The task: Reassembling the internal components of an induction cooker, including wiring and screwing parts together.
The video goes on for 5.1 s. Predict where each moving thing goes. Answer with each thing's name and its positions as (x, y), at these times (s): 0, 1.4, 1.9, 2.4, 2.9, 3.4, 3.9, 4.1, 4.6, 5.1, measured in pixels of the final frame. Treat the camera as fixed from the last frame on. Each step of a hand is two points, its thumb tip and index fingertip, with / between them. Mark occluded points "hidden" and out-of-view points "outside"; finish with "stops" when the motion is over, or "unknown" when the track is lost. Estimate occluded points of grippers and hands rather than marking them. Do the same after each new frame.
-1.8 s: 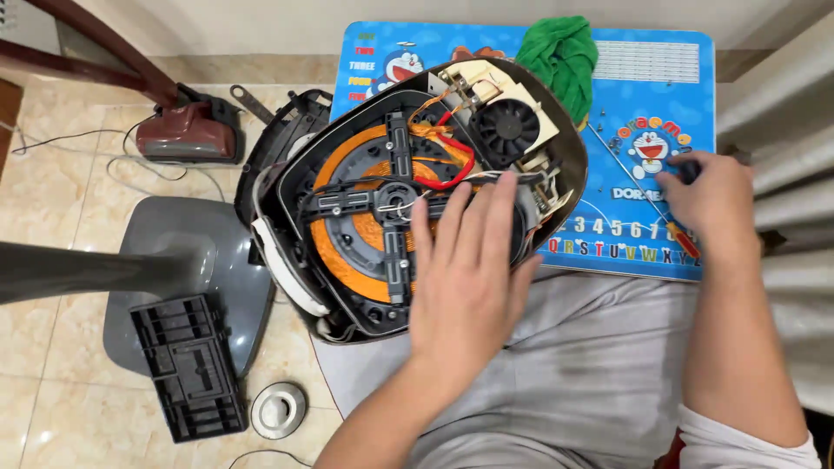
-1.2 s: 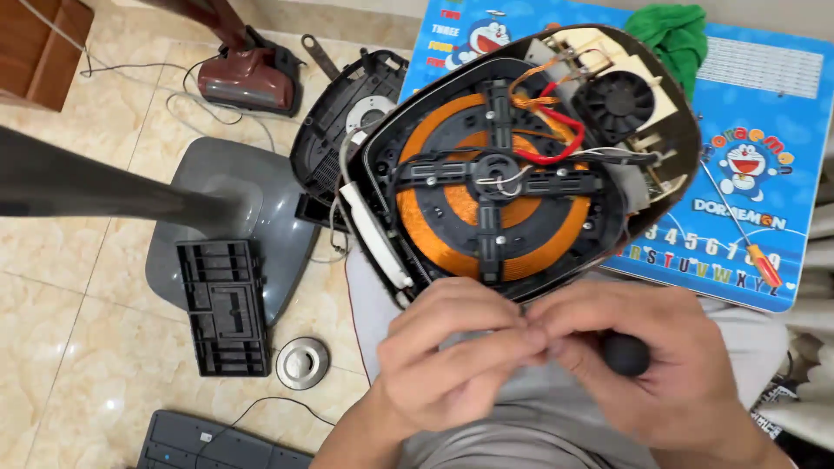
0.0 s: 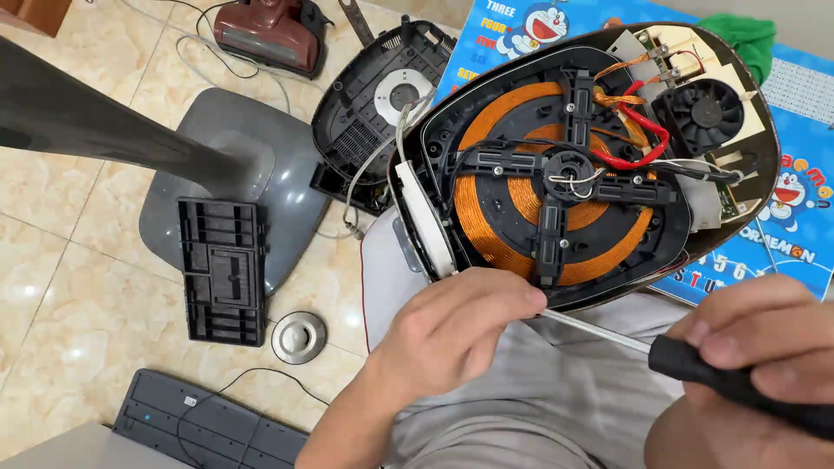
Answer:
open induction cooker with copper coil: (582, 169) (594, 181) (611, 179) (606, 174) stops
black-handled screwdriver: (697, 365) hidden hidden (693, 373) (696, 382) (697, 393) (700, 361) (684, 354) (661, 350) (642, 361)
left hand: (507, 315)/(533, 298) (497, 321)/(516, 321) (556, 348)/(578, 348) (534, 302)/(535, 304) (541, 307)/(559, 305) (556, 310)/(578, 305) (567, 302)/(590, 290) (568, 298)/(598, 283) (561, 321)/(578, 294) (560, 325)/(569, 304)

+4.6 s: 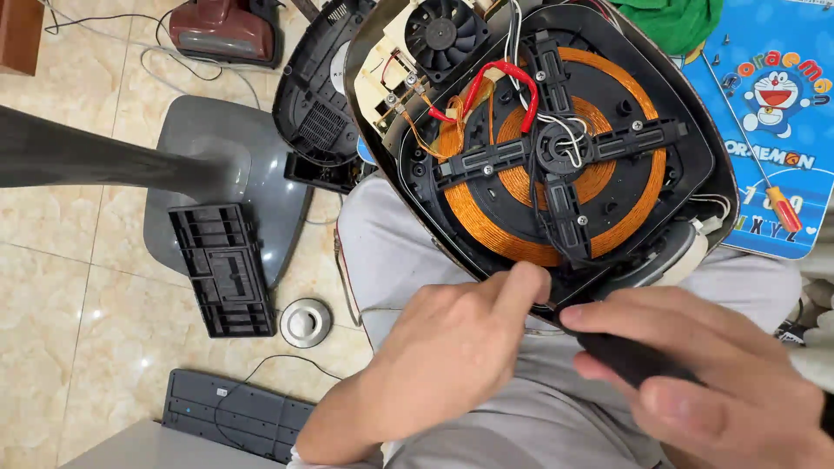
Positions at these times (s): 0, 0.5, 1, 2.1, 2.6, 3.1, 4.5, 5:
black-handled screwdriver: (615, 352) (601, 358) (582, 314) (581, 327) (573, 323) (566, 323) (564, 330) (550, 327)
left hand: (510, 322)/(525, 291) (509, 327)/(517, 302) (515, 299)/(518, 282) (535, 329)/(542, 284) (534, 328)/(539, 284) (527, 328)/(538, 271) (525, 322)/(527, 265) (513, 322)/(517, 266)
right hand: (588, 376)/(629, 379) (589, 399)/(602, 371) (561, 336)/(598, 321) (565, 353)/(613, 353) (573, 354)/(591, 339) (564, 345)/(566, 344) (555, 355)/(538, 324) (537, 361)/(525, 355)

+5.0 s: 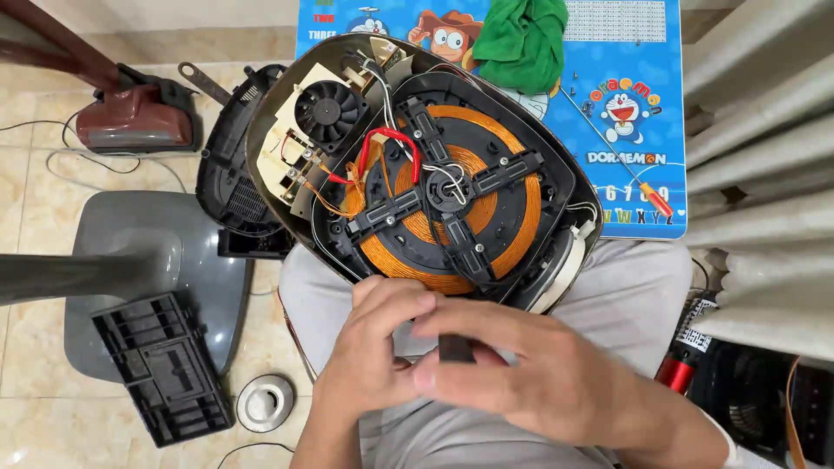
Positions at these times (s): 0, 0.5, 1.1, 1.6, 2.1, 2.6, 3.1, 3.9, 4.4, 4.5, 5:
black-handled screwdriver: (455, 348) (455, 358) (471, 342) (463, 346) (455, 335) (457, 349) (469, 346) (479, 338) (482, 351) (480, 345) (493, 342)
left hand: (440, 350)/(429, 298) (442, 348)/(434, 294) (464, 356)/(431, 295) (452, 344)/(417, 288) (440, 338)/(414, 287) (443, 333)/(420, 300) (452, 332)/(421, 309) (462, 336)/(423, 319) (464, 342)/(421, 337) (466, 341)/(421, 332) (471, 342)/(426, 340)
right hand: (457, 382)/(428, 380) (450, 400)/(432, 357) (462, 367)/(465, 360) (446, 367)/(469, 366) (446, 362)/(444, 357) (445, 364)/(457, 360) (459, 367)/(462, 363) (482, 362)/(493, 345) (484, 379)/(488, 348) (484, 370)/(486, 346) (493, 368)/(495, 343)

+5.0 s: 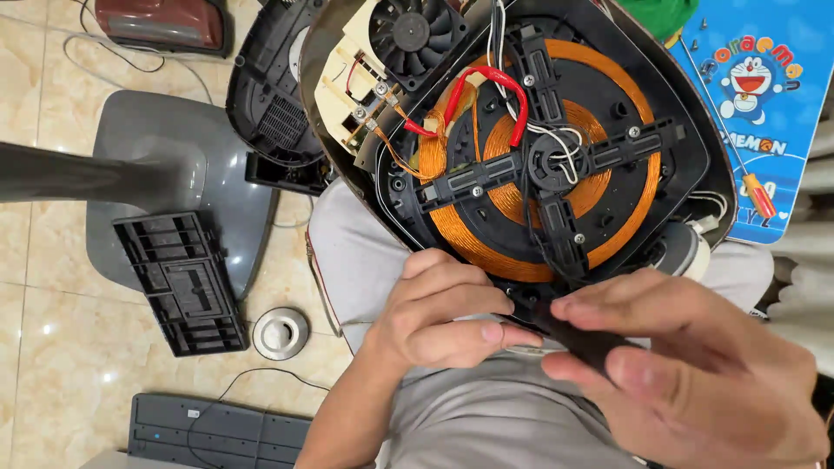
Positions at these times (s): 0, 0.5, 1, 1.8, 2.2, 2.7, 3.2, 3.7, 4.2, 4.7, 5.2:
black-handled screwdriver: (582, 341) (580, 334) (593, 371) (591, 338) (577, 334) (570, 318) (584, 315) (575, 319) (593, 317) (584, 324) (584, 317)
left hand: (536, 327)/(499, 322) (537, 326)/(503, 312) (537, 328)/(502, 313) (540, 329)/(499, 313) (541, 332)/(518, 287) (554, 318)/(542, 270) (547, 319)/(546, 276) (550, 327)/(546, 264) (552, 321)/(552, 220) (561, 329)/(555, 225) (544, 323)/(552, 234)
right hand: (573, 367)/(593, 346) (566, 375)/(605, 358) (630, 398)/(583, 354) (604, 376)/(615, 352) (568, 383)/(608, 348) (553, 369)/(576, 348) (573, 358)/(582, 353) (565, 365)/(579, 352) (568, 365)/(588, 344) (559, 372)/(569, 350) (544, 374)/(560, 336)

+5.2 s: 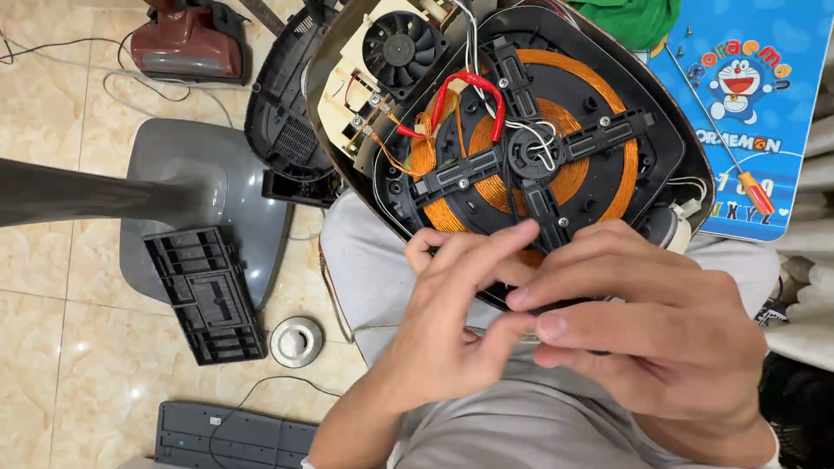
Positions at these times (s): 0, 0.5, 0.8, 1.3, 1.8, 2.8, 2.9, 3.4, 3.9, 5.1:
open induction cooker with copper coil: (511, 143) (505, 145) (506, 149) (508, 159) (503, 155) (506, 152) (507, 151) (508, 156) (511, 153) (505, 160)
black-handled screwdriver: (563, 309) (572, 329) (556, 326) (570, 308) (584, 280) (623, 299) (617, 301) (619, 309) (631, 328) hidden
left hand: (531, 318)/(532, 231) (537, 324)/(528, 229) (541, 328)/(535, 238) (539, 322)/(529, 232) (484, 289)/(496, 239) (485, 303)/(497, 296) (488, 305)/(500, 297) (513, 332)/(518, 295) (512, 331)/(522, 298) (497, 327)/(504, 314)
right hand: (528, 364)/(540, 326) (535, 344)/(553, 308) (532, 341)/(551, 307) (568, 331)/(587, 321) (534, 315)/(560, 305) (600, 318)/(666, 289) (589, 320)/(648, 292) (599, 325)/(683, 294) (629, 349)/(719, 332) unknown

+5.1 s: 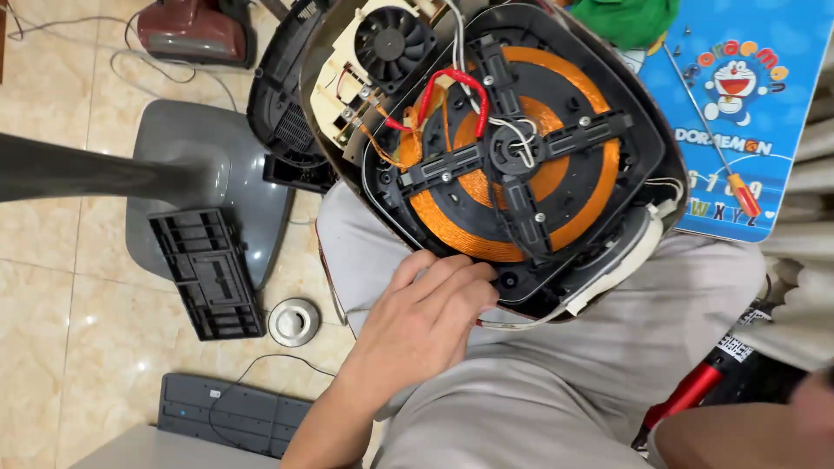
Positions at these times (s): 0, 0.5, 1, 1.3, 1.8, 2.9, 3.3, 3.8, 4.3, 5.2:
black-handled screwdriver: hidden (591, 325) (571, 312) (575, 303) (602, 319) (583, 320) (579, 333) (594, 327) (596, 329) (577, 313)

